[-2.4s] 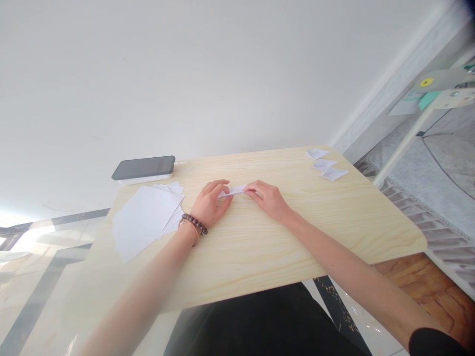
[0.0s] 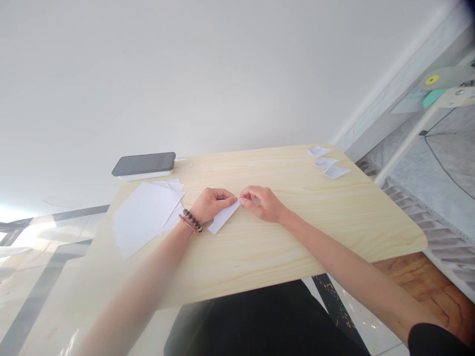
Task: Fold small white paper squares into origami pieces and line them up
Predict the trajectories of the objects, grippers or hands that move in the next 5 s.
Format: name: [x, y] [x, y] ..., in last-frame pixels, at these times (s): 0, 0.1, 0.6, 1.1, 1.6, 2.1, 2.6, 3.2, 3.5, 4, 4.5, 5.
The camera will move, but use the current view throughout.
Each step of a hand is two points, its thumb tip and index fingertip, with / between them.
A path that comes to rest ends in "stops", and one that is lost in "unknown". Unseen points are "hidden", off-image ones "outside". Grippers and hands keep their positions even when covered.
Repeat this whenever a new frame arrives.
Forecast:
folded white origami paper: [224, 217] [224, 217] [225, 218] [224, 218] [224, 218] [225, 218] [226, 215] [238, 191] [242, 190] [242, 191] [249, 190] [248, 195]
left hand: [237, 199]/[234, 205] [238, 201]/[236, 206] [238, 202]/[237, 206] [238, 202]/[236, 207] [238, 203]/[237, 208] [237, 204]/[237, 208] [237, 202]/[237, 205] [233, 196]/[232, 191] [234, 194]/[225, 190] [234, 194]/[228, 189] [233, 192]/[236, 191] [234, 193]/[233, 193]
right hand: [243, 203]/[242, 203] [243, 203]/[244, 208] [245, 203]/[245, 212] [245, 204]/[245, 212] [245, 204]/[245, 213] [245, 206]/[245, 211] [245, 204]/[246, 209] [249, 193]/[246, 192] [250, 194]/[250, 189] [251, 196]/[250, 193] [250, 195]/[251, 188] [248, 198]/[246, 197]

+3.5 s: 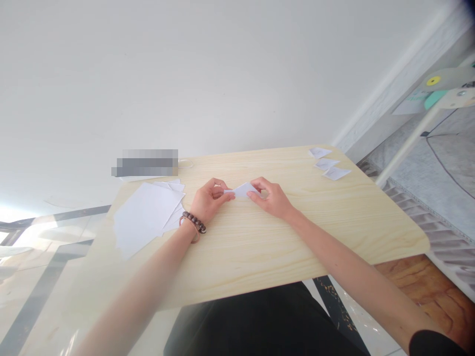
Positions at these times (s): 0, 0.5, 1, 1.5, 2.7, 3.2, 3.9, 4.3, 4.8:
left hand: [234, 195]/[226, 191] [235, 195]/[229, 190] [233, 193]/[237, 192] [234, 194]/[233, 194] [236, 198]/[238, 198] [235, 196]/[235, 190] [234, 196]/[236, 200] stops
right hand: [251, 195]/[251, 190] [251, 197]/[251, 194] [251, 196]/[251, 190] [248, 199]/[247, 198] [249, 200]/[247, 200] [247, 196]/[249, 197] [247, 197]/[248, 194] [246, 199]/[244, 197] [246, 198]/[244, 192]

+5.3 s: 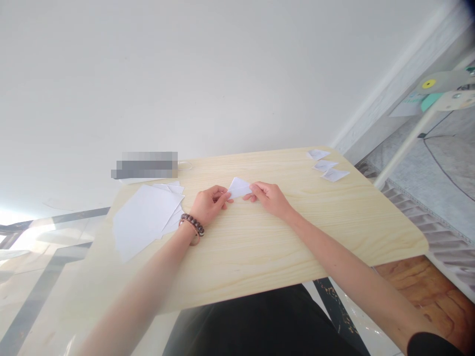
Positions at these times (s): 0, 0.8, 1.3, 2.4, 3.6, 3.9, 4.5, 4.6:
folded white origami paper: [239, 188] [238, 194] [237, 198] [239, 195] [239, 197] [241, 195] [244, 195] [245, 196]
left hand: [231, 195]/[231, 195] [236, 200]/[234, 210] [236, 200]/[233, 212] [231, 199]/[232, 211] [240, 207]/[238, 188] stops
right hand: [253, 187]/[247, 194] [249, 193]/[249, 203] [248, 196]/[249, 207] [250, 193]/[258, 205] [248, 198]/[251, 204] [247, 205]/[251, 207] [252, 199]/[251, 204] [250, 200]/[251, 206]

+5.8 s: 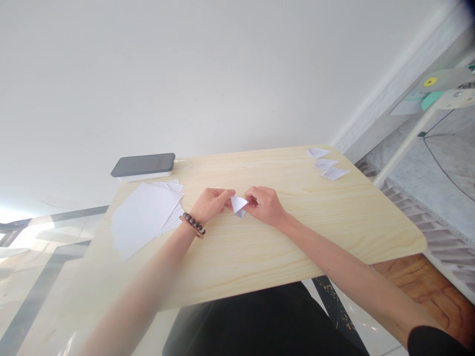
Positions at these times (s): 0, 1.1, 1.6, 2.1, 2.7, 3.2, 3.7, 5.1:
folded white origami paper: [238, 204] [236, 202] [234, 204] [234, 208] [236, 198] [237, 194] [232, 192] [234, 201]
left hand: [236, 191]/[234, 206] [230, 190]/[234, 201] [231, 191]/[234, 196] [236, 196]/[236, 199] [233, 194]/[235, 195] [234, 194]/[234, 197] [238, 204]/[236, 206] [238, 205]/[234, 209]
right hand: [242, 203]/[251, 205] [248, 195]/[247, 195] [246, 197]/[249, 205] [244, 201]/[249, 208] [248, 193]/[253, 202] [250, 189]/[254, 199] [247, 192]/[250, 200] [244, 196]/[252, 205]

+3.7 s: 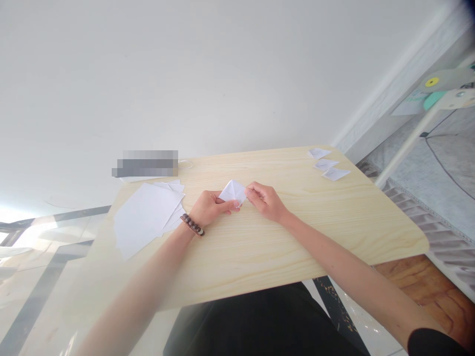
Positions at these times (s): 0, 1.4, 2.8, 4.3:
folded white origami paper: [233, 193] [235, 201] [235, 208] [236, 199]
right hand: [248, 193]/[251, 200] [245, 196]/[253, 205] [243, 201]/[246, 208] [242, 204]/[241, 195]

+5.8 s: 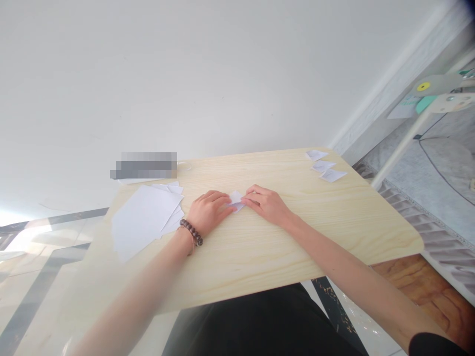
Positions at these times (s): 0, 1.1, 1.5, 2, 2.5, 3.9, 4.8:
left hand: [234, 209]/[233, 203] [230, 198]/[231, 197] [231, 197]/[231, 198] [229, 199]/[232, 197] [229, 199]/[230, 195] [235, 201]/[234, 198] [235, 205]/[236, 205]
right hand: [246, 202]/[244, 203] [245, 196]/[248, 200] [243, 196]/[250, 199] [243, 195]/[250, 200] [243, 196]/[250, 198] [242, 204]/[246, 209] [244, 205]/[251, 214]

